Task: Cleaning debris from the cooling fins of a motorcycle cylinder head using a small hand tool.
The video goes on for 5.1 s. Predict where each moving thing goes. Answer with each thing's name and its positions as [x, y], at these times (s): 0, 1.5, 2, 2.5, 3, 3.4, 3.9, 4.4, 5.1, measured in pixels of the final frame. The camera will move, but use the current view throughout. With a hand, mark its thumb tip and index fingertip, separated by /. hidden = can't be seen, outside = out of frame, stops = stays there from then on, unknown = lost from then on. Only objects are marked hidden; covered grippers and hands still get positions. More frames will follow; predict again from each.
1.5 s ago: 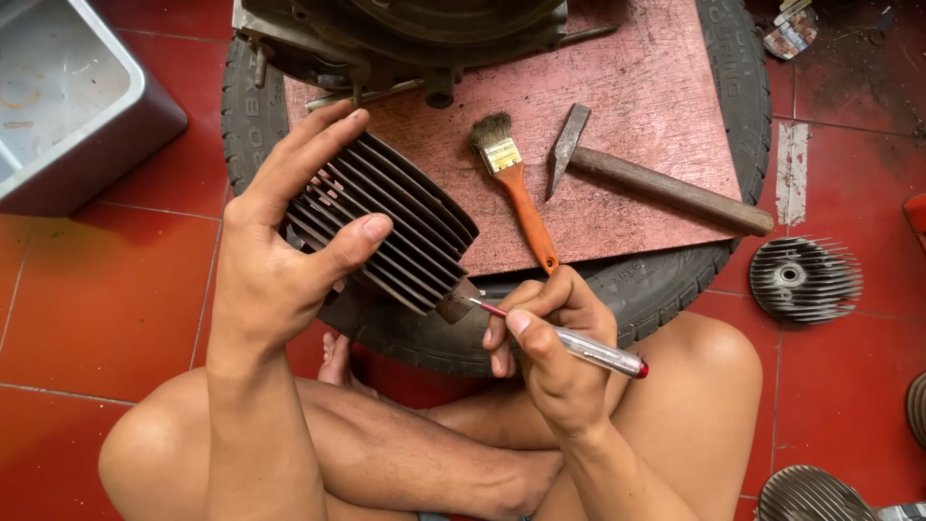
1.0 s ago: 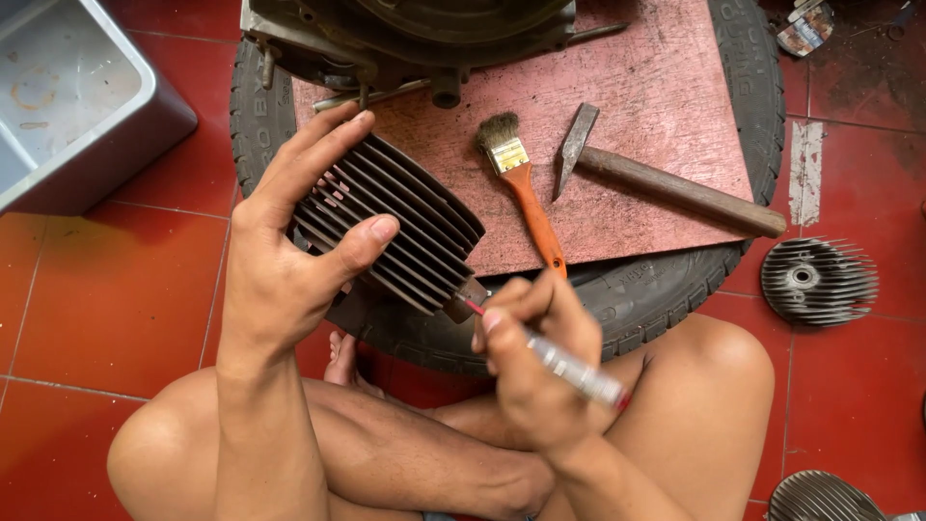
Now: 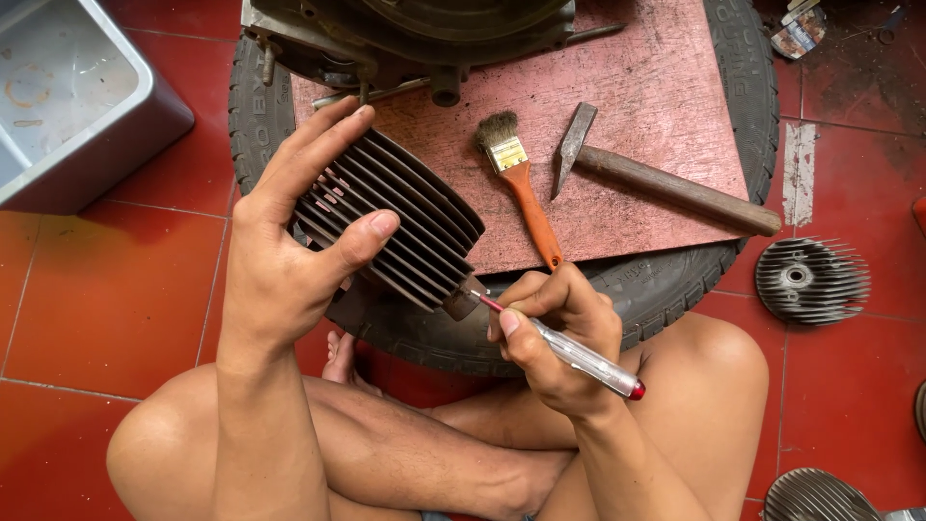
clear and red tester screwdriver: [561, 346] [564, 295] [568, 301] [560, 255] [547, 348] [565, 301] [562, 273] [572, 325] [533, 376]
left hand: [398, 232]/[367, 122] [398, 230]/[366, 123] [400, 234]/[375, 126] [399, 234]/[376, 126] [395, 236]/[375, 123] [397, 234]/[376, 124] [398, 240]/[386, 130] [396, 240]/[389, 129] [395, 242]/[404, 134]
right hand: [506, 323]/[539, 324] [509, 280]/[533, 285] [520, 287]/[532, 289] [513, 261]/[524, 263] [494, 320]/[521, 324] [503, 290]/[529, 291] [513, 277]/[531, 279] [524, 306]/[547, 310] [485, 342]/[506, 348]

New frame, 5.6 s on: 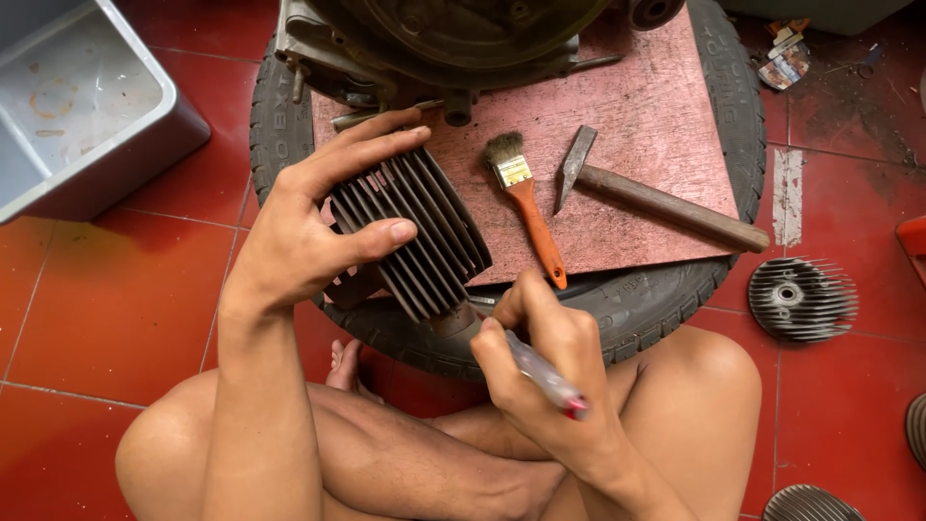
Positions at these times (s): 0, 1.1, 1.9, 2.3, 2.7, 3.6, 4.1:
dark finned engine cylinder: [405, 236] [410, 229] [409, 233] [410, 232] [411, 234] [398, 220] [455, 226]
clear and red tester screwdriver: [530, 362] [523, 369] [492, 383] [521, 377] [507, 363] [749, 319] [747, 299]
left hand: [410, 242]/[424, 139] [432, 248]/[421, 130] [433, 250]/[425, 133] [433, 248]/[419, 133] [433, 246]/[419, 129] [383, 275]/[312, 174] [481, 275]/[438, 133]
right hand: [489, 336]/[505, 344] [483, 336]/[506, 342] [462, 330]/[482, 342] [487, 340]/[508, 344] [472, 324]/[489, 333] [738, 266]/[751, 287] [732, 260]/[740, 266]

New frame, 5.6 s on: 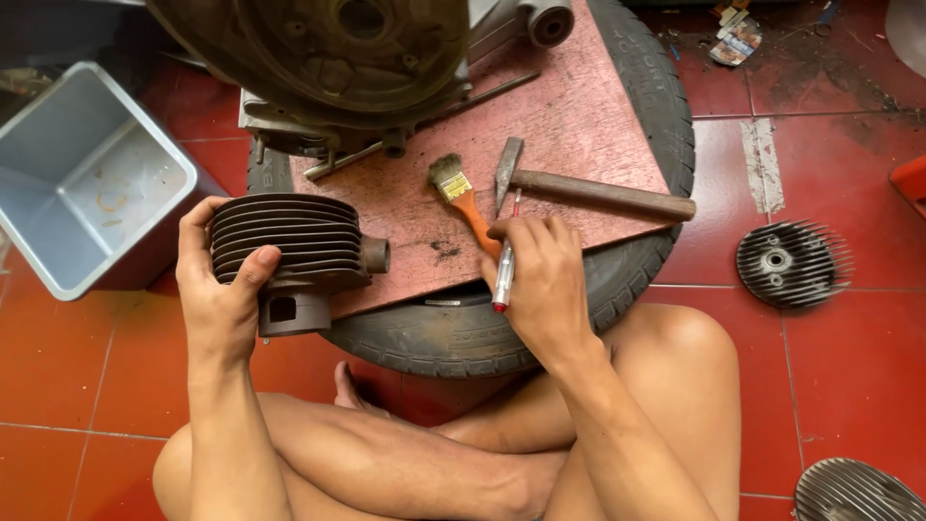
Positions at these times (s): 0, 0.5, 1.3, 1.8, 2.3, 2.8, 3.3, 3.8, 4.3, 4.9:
dark finned engine cylinder: [288, 255] [265, 273] [367, 261] [371, 252] [363, 254] [368, 254] [370, 250] [367, 246] stops
clear and red tester screwdriver: [508, 256] [642, 258] [604, 260] [524, 334] [515, 361] [500, 370] [475, 373] [479, 376] [455, 387] [468, 359]
orange-handled paintbrush: [467, 210] [561, 164] [503, 225] [496, 224] stops
left hand: [283, 244]/[231, 201] [256, 279]/[199, 216] [372, 281]/[340, 187] [395, 250]/[352, 176] [384, 260]/[361, 171] [378, 259]/[354, 177] [366, 243]/[348, 173] [356, 235]/[346, 165] [348, 232]/[342, 167] [352, 226]/[346, 167]
right hand: [482, 253]/[492, 236] [587, 240]/[618, 227] [565, 237]/[571, 216] [488, 329]/[500, 312] [491, 354]/[507, 334] [470, 360]/[484, 349] [445, 350]/[462, 346] [447, 359]/[463, 353] [432, 358]/[441, 362] [431, 339]/[445, 333]

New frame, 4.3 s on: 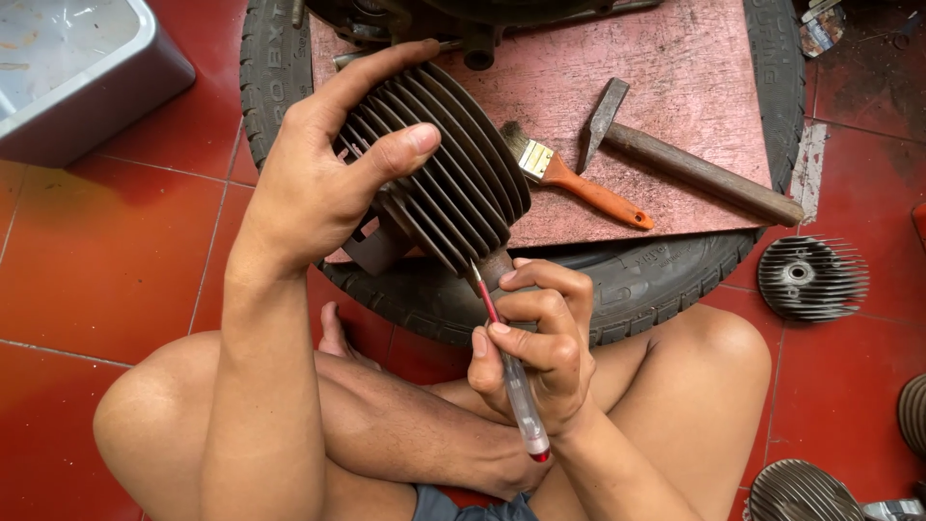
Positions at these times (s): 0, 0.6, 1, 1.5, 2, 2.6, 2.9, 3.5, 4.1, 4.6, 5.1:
dark finned engine cylinder: [428, 171] [431, 171] [431, 175] [432, 175] [432, 180] [434, 181] [436, 179] [436, 180] [442, 182] [439, 180] [449, 189]
clear and red tester screwdriver: [509, 366] [539, 340] [566, 356] [546, 353] [558, 333] [561, 330] [574, 319] [563, 345] [566, 339] [550, 360] [581, 341]
left hand: [424, 147]/[427, 54] [431, 141]/[431, 56] [418, 142]/[426, 64] [414, 138]/[422, 60] [416, 147]/[424, 69] [419, 149]/[426, 69] [420, 146]/[427, 68] [421, 145]/[426, 69] [432, 156]/[432, 72] [424, 146]/[425, 69] [450, 176]/[446, 84]
right hand: [476, 325]/[505, 337] [492, 306]/[516, 303] [520, 329]/[551, 324] [499, 323]/[526, 319] [515, 312]/[535, 306] [524, 313]/[541, 305] [534, 300]/[552, 293] [523, 319]/[551, 314] [517, 300]/[533, 300] [513, 320]/[545, 326] [535, 312]/[550, 312]

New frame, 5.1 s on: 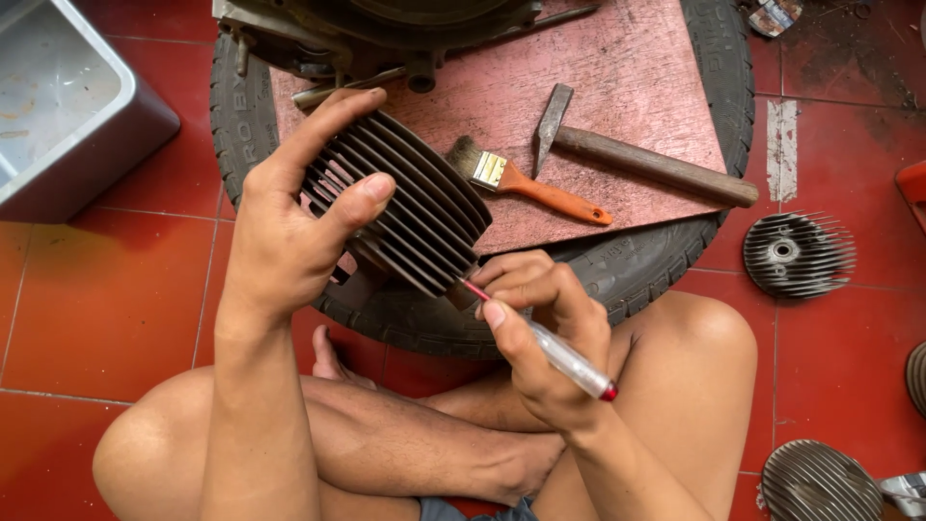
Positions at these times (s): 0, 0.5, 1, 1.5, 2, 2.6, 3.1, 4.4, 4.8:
clear and red tester screwdriver: [538, 339] [538, 351] [530, 340] [512, 355] [532, 339] [490, 373] [546, 330] [522, 357] [500, 378]
left hand: [388, 192]/[376, 105] [369, 180]/[367, 100] [356, 177]/[359, 99] [358, 174]/[364, 98] [363, 177]/[367, 102] [372, 183]/[373, 100] [363, 175]/[374, 102] [348, 174]/[365, 99] [348, 170]/[362, 95]
right hand: [491, 314]/[504, 313] [490, 328]/[509, 324] [478, 321]/[500, 319] [463, 320]/[488, 328] [481, 322]/[504, 323] [445, 322]/[463, 334] [486, 319]/[510, 323] [467, 336]/[501, 326] [452, 337]/[487, 344]

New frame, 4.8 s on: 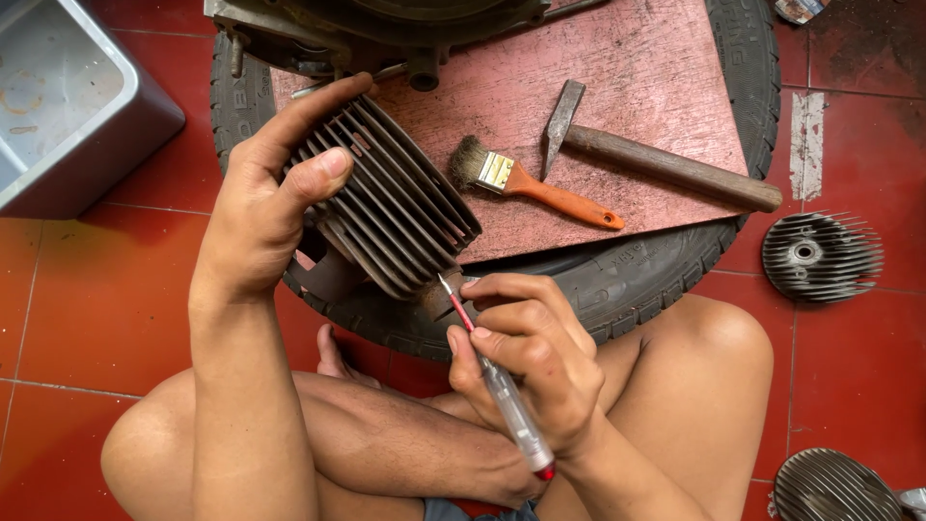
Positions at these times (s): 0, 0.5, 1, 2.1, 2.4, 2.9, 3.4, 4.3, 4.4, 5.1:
clear and red tester screwdriver: [496, 381] [494, 351] [524, 354] [471, 372] [495, 367] [529, 311] [535, 350] [530, 333] [536, 324] [540, 322]
right hand: [448, 337]/[482, 346] [440, 310]/[474, 315] [480, 321]/[510, 324] [439, 322]/[463, 336] [458, 311]/[487, 327] [480, 296]/[509, 293] [487, 321]/[514, 321] [474, 292]/[506, 309] [479, 291]/[507, 302] [510, 294]/[524, 306]

